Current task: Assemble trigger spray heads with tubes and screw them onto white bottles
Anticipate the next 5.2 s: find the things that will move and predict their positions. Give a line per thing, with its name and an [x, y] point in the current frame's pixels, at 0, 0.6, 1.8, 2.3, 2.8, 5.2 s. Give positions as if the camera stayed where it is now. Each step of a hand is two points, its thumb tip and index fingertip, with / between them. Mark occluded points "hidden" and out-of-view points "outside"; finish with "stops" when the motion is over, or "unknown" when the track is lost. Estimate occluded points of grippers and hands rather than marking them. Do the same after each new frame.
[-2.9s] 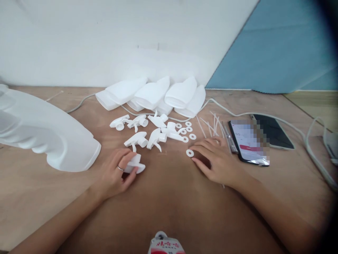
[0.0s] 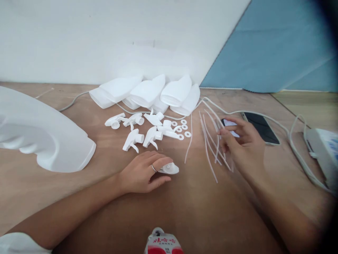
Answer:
white trigger spray head: [169, 169] [175, 181] [175, 182] [175, 183] [171, 172] [311, 118]
white plastic bottle: [122, 87] [122, 87] [122, 87] [122, 87] [122, 87] [144, 151]
thin translucent dip tube: hidden [204, 131] [179, 124] [177, 123] [168, 135] [235, 129]
left hand: [168, 177]/[172, 162] [179, 191]/[178, 170] [178, 193]/[173, 175] [177, 190]/[171, 177] [175, 181]/[168, 158] [113, 138]/[121, 140]

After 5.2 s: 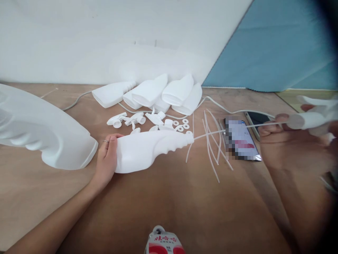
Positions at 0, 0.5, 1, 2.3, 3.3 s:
white trigger spray head: [318, 116] [273, 102] [183, 111] [171, 111] [172, 112]
white plastic bottle: [145, 150] [184, 187] [168, 183] [166, 181] [169, 182]
right hand: [319, 123]/[285, 114] [267, 128]/[213, 137] [186, 121]/[172, 129] [173, 118]/[162, 130] [170, 121]/[165, 139]

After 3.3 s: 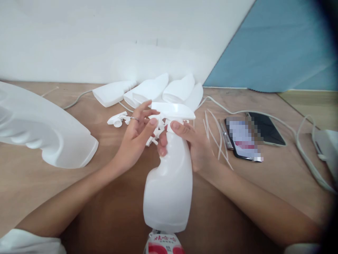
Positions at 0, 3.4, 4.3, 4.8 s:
white trigger spray head: [173, 111] [9, 44] stops
white trigger spray head: [137, 138] [137, 138] [166, 170] [167, 170]
white plastic bottle: [170, 182] [53, 93] stops
small white washer: [184, 137] [184, 137] [183, 164] [171, 167]
right hand: [172, 121]/[167, 139] [189, 146]/[186, 137] [187, 166]/[182, 165] [177, 176]/[170, 169]

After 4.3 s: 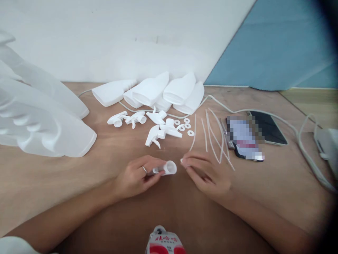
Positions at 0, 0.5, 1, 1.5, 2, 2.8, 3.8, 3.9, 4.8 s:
small white washer: [182, 161] [170, 164] [170, 168] [170, 171] hidden hidden hidden hidden hidden
thin translucent dip tube: [194, 134] [194, 134] [194, 134] [194, 134] [194, 134] [220, 154] [218, 141] [219, 140] [229, 121]
left hand: [159, 172]/[165, 164] [163, 171]/[167, 163] [165, 179]/[168, 172] [162, 179]/[171, 175] [160, 171]/[168, 157] [159, 171]/[170, 165] [160, 181]/[172, 167] [160, 181]/[172, 167] [167, 184]/[171, 170]
right hand: [186, 164]/[181, 163] [176, 174]/[169, 166] [174, 175]/[168, 172] [174, 177]/[170, 177] [205, 141]/[194, 133] [218, 134]/[214, 133] [183, 161]/[183, 158] [183, 161]/[182, 158] [174, 161]/[174, 166]

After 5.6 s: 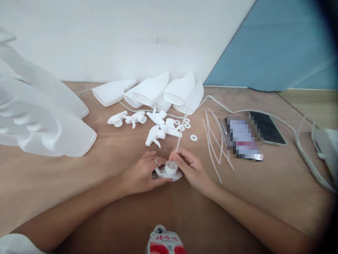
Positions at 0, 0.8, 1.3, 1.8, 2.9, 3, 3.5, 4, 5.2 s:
white trigger spray head: [170, 171] [193, 160] [235, 150] hidden [206, 121] [193, 118] [163, 121] stops
white plastic bottle: [112, 92] [118, 89] [116, 76] [139, 142] [186, 188] [183, 187] [166, 185] stops
thin translucent dip tube: [181, 134] [214, 95] [256, 77] hidden hidden hidden hidden hidden hidden
left hand: [170, 181]/[168, 168] [121, 94]/[111, 79] [109, 92]/[103, 81] [109, 133]/[118, 133] [164, 195]/[161, 182] [163, 180]/[161, 174] [157, 129]/[154, 129] [156, 131]/[155, 132] [154, 130]/[152, 131]
right hand: [174, 156]/[172, 162] [197, 160]/[191, 151] [218, 152]/[225, 137] unknown

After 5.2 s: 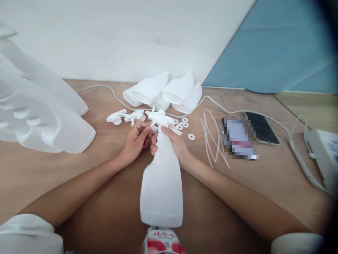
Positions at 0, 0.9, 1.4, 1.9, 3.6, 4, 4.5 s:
white trigger spray head: [162, 120] [163, 119] [164, 119] [169, 115] [24, 68] [24, 45] [24, 41]
white trigger spray head: [153, 132] [153, 132] [153, 132] [153, 132] [153, 132] [147, 130] [139, 127]
white plastic bottle: [162, 181] [163, 181] [164, 182] [176, 180] [87, 116] [74, 99] [80, 104]
left hand: [152, 127]/[150, 129] [153, 128]/[151, 130] [154, 129]/[152, 129] [154, 130]/[152, 125] [120, 173]/[103, 172] [122, 156]/[121, 152] [140, 141]/[141, 124]
right hand: [164, 126]/[153, 137] [165, 125]/[154, 136] [168, 124]/[158, 132] [171, 122]/[166, 134] [87, 140]/[90, 105] [78, 111]/[75, 88] [183, 131]/[178, 129]

